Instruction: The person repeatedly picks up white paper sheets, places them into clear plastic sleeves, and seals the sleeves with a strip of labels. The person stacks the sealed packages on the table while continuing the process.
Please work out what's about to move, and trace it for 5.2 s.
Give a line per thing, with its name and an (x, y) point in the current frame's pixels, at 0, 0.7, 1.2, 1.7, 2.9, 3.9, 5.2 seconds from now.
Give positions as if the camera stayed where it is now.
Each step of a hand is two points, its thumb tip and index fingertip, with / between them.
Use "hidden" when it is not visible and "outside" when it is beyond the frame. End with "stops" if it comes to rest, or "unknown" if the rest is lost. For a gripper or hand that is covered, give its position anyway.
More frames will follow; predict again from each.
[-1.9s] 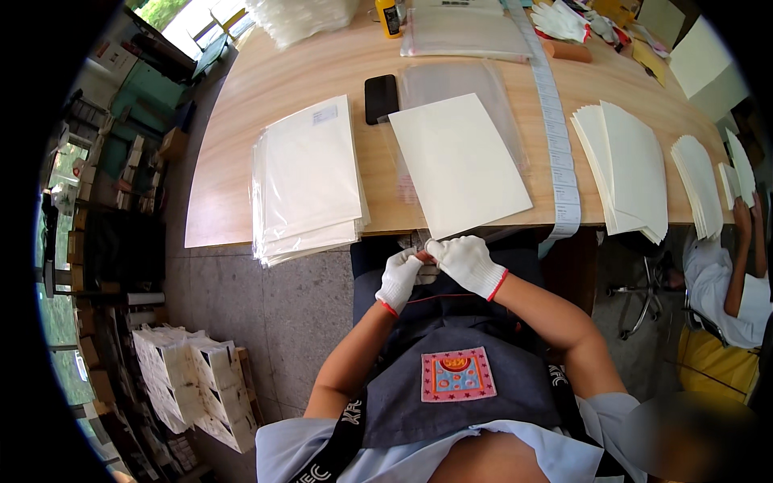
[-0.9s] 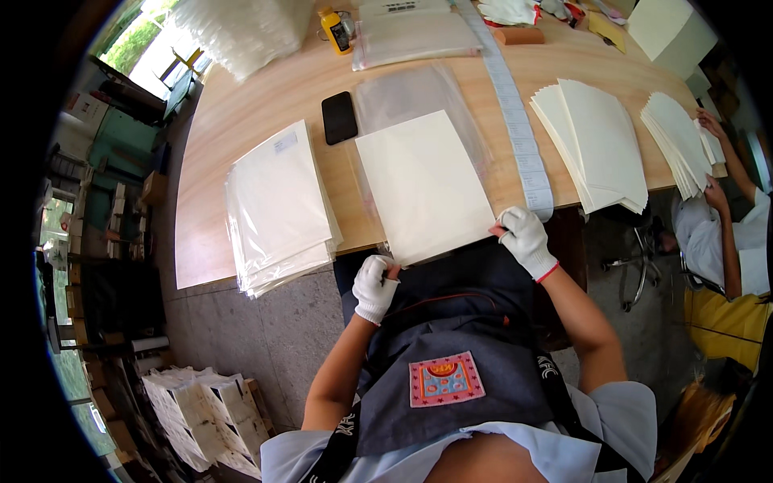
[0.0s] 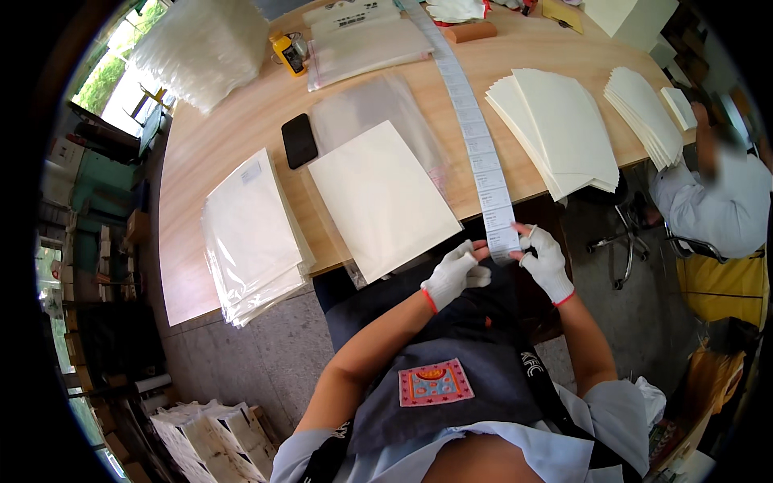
white paper sheet: (384, 199) (384, 199) (396, 244) (392, 243) (254, 225) (252, 235) (252, 235)
clear plastic sleeve: (382, 202) (382, 202) (392, 246) (389, 245) (251, 227) (249, 237) (249, 237)
white paper sheet: (565, 126) (565, 126) (565, 126) (565, 126) (565, 126) (573, 118) (442, 206)
long strip of labels: (473, 127) (462, 96) stops
small printed label: (505, 255) (386, 248) (404, 187) (399, 181) (246, 181) stops
left hand: (477, 253)/(483, 247) (433, 265)/(436, 265) (378, 317)/(381, 314) (368, 312)/(369, 300) (245, 278)/(214, 266) (380, 217)/(378, 192) (369, 202)/(339, 189)
right hand: (515, 251)/(523, 243) (399, 236)/(398, 235) (406, 178)/(407, 179) (458, 234)/(472, 233) (576, 180)/(563, 181) (604, 158)/(598, 158) (496, 254)/(488, 244)

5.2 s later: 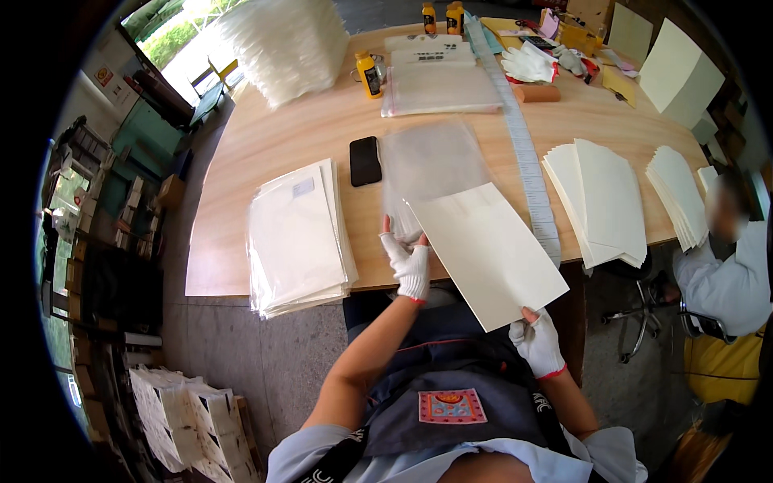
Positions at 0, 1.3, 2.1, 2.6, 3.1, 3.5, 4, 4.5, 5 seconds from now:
white paper sheet: (488, 255) (442, 223) (443, 232) (440, 234) (438, 237) (438, 237) (431, 243) (439, 270) (428, 262)
clear plastic sleeve: (435, 193) (439, 231) (441, 239) (437, 235) (435, 238) (435, 238) (427, 244) (435, 272) (424, 262)
long strip of labels: (519, 138) (519, 138) (519, 138) (519, 138) (532, 186) (541, 197) (518, 166) stops
small printed label: hidden hidden hidden hidden hidden (533, 317) (460, 288) (451, 215) (438, 214)
left hand: (420, 236)/(395, 218) (421, 309)/(426, 311) (411, 317)/(408, 312) (402, 297)/(395, 301) (472, 310)/(476, 305) (518, 305)/(519, 307) (390, 311)/(393, 313) (399, 337)/(400, 340) (384, 318)/(386, 304)
right hand: (526, 306)/(520, 297) (433, 313)/(436, 307) (519, 309)/(523, 295) (512, 265)/(519, 263) (544, 293)/(549, 289) (540, 324)/(548, 317) (476, 282)/(471, 279) (453, 210)/(461, 206) (470, 314)/(469, 318)

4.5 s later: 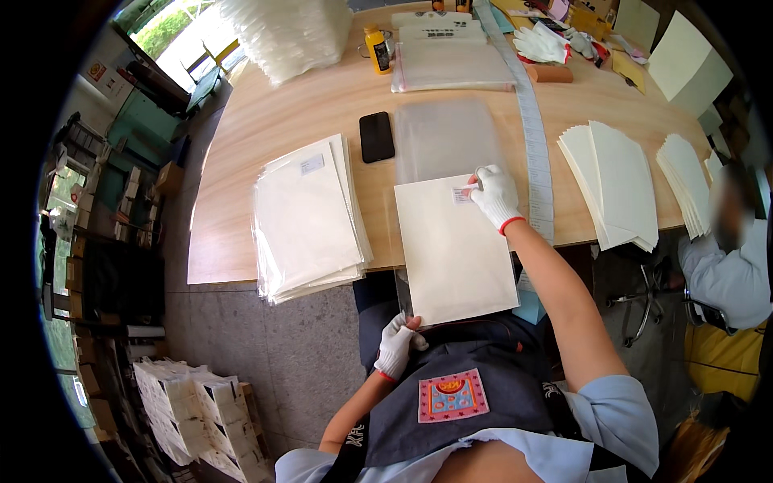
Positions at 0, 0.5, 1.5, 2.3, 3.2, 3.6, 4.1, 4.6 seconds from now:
white paper sheet: (455, 250) (446, 241) (310, 209) (308, 217) stops
clear plastic sleeve: (452, 251) (443, 242) (308, 209) (305, 218) stops
white paper sheet: (623, 181) (623, 181) (623, 181) (626, 199) (524, 255) (515, 247) (492, 240) (453, 202)
clear plastic sleeve: hidden hidden (454, 168) (454, 168) (453, 161) (447, 178) (476, 228) (449, 208)
small printed label: (465, 193) (455, 191) (317, 163) stops
left hand: (415, 320)/(416, 323) (403, 300)/(404, 286) (309, 271)/(291, 251) (456, 244)/(458, 217) (417, 222)/(423, 211) (438, 234)/(433, 217) (470, 277)/(472, 271) (441, 286)/(444, 286)
right hand: (469, 187)/(477, 183) (488, 295)/(486, 298) (610, 225)/(614, 219) (641, 256)/(631, 258) (577, 290)/(566, 282) (555, 294)/(547, 286) (532, 282)/(526, 279) (484, 275)/(475, 273)

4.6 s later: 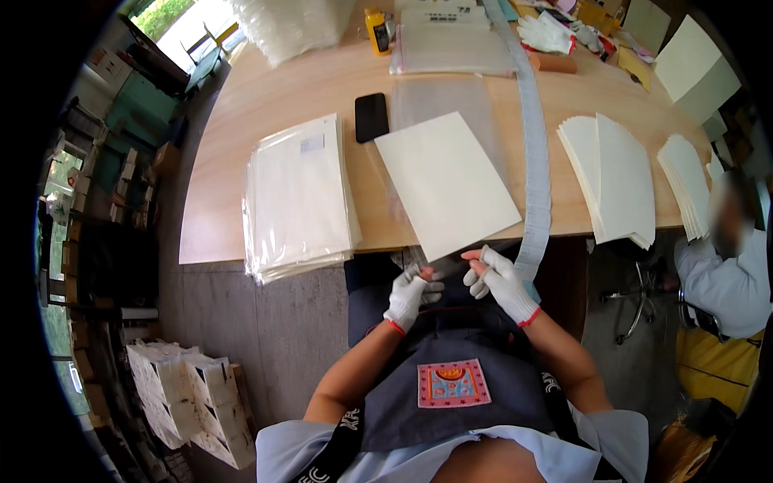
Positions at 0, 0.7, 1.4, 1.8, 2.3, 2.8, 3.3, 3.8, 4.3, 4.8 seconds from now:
white paper sheet: (447, 185) (445, 191) (447, 184) (446, 183) (452, 186) (447, 190) (437, 196) (438, 196) (438, 196) (436, 240)
clear plastic sleeve: (443, 191) (442, 196) (444, 191) (442, 189) (452, 192) (442, 197) (434, 197) (433, 197) (433, 197) (432, 241)
long strip of labels: (535, 142) (535, 142) (535, 142) (535, 142) (535, 142) (535, 142) (535, 142) (536, 162) (534, 139) (536, 127)
small printed label: hidden hidden hidden hidden hidden hidden hidden (522, 280) (524, 276) (452, 189)
left hand: (431, 271)/(434, 271) (414, 268)/(421, 276) (416, 272)/(422, 274) (412, 270)/(418, 274) (399, 268)/(402, 274) (404, 277)/(399, 274) (390, 263)/(387, 266) (507, 267)/(508, 269) (482, 271)/(486, 270) (392, 301)/(399, 301)
right hand: (476, 261)/(467, 258) (437, 283)/(443, 278) (445, 254)/(440, 242) (421, 276)/(429, 270) (586, 296)/(589, 297) (501, 273)/(503, 252) (520, 236)/(530, 232) (535, 288)/(542, 278) (539, 278)/(546, 273) (464, 185)/(464, 181)

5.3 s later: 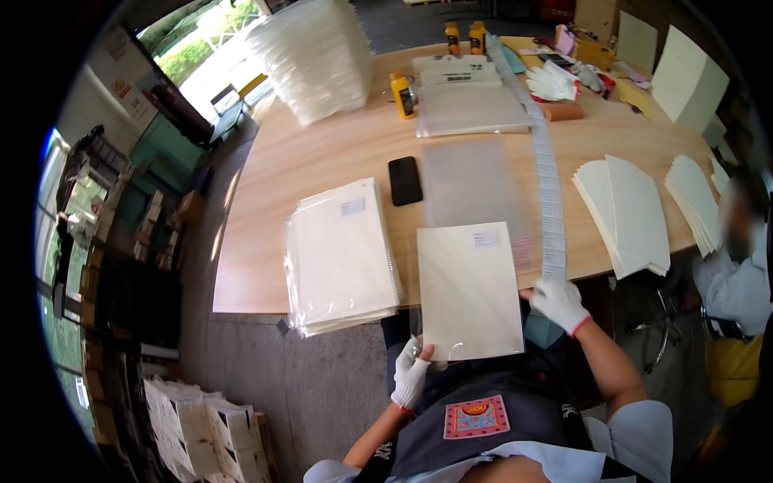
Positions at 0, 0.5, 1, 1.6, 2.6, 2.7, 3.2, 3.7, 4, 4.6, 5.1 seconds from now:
white paper sheet: (470, 291) (343, 243) (346, 243) (342, 253) stops
clear plastic sleeve: (466, 292) (341, 244) (342, 243) (340, 254) stops
white paper sheet: (636, 214) (636, 214) (636, 214) (636, 214) (639, 226) (597, 239) (539, 284) (528, 285) (523, 279) (485, 238) (486, 240)
clear plastic sleeve: hidden (486, 203) (486, 203) (486, 203) (486, 203) (486, 203) (481, 202) (475, 211) (502, 258) (483, 246) (483, 246)
small printed label: (486, 239) (359, 184) (351, 199) stops
left hand: (431, 347)/(435, 339) (305, 306)/(292, 292) (318, 312)/(306, 293) (358, 288)/(347, 263) (463, 260)/(467, 244) (458, 259)/(464, 245) (451, 257)/(460, 246) (475, 271)/(452, 254) (485, 286)/(498, 281) (464, 316)/(467, 318) (456, 320)/(461, 323)
right hand: (525, 293)/(533, 294) (401, 278)/(410, 279) (619, 257)/(622, 255) (624, 248)/(628, 245) (657, 271)/(656, 265) (644, 279)/(639, 270) (594, 317)/(586, 304) (579, 320)/(569, 319) (567, 319)/(560, 319) (504, 315)/(497, 312) (483, 322)/(485, 316)

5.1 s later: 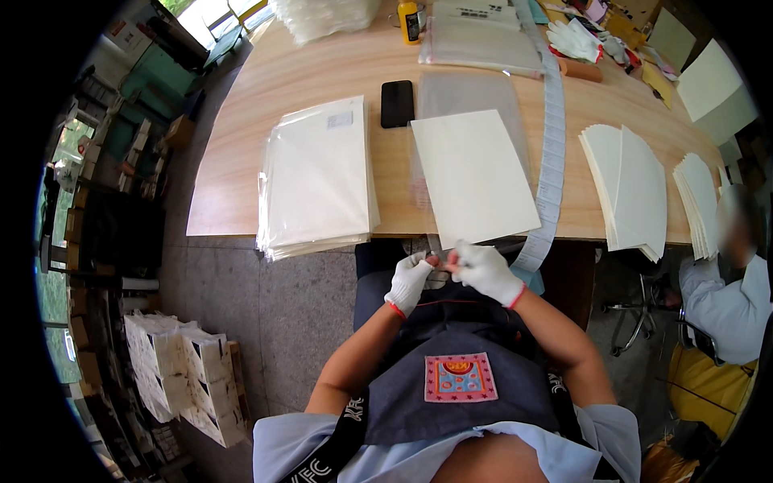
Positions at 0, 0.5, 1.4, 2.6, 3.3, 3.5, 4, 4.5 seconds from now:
white paper sheet: (475, 178) (470, 187) (465, 189) (461, 230) (420, 201) (314, 166) (317, 173) (317, 173)
clear plastic sleeve: (471, 184) (468, 194) (461, 191) (457, 231) (418, 201) (311, 167) (314, 173) (314, 173)
small printed label: hidden hidden hidden (484, 180) (438, 149) (331, 99) (327, 117) (327, 117)
left hand: (432, 259)/(437, 262) (419, 272)/(416, 266) (440, 271)/(443, 263) (408, 290)/(407, 294) (359, 264)/(360, 247) (270, 241)/(266, 228) (267, 243)/(244, 229) (367, 218)/(358, 202)
right hand: (461, 265)/(463, 259) (563, 308)/(572, 303) (545, 256)/(555, 251) (497, 176)/(500, 177) (467, 260)/(467, 265) (384, 206)/(391, 215) (560, 214)/(551, 216) (645, 240)/(646, 241)

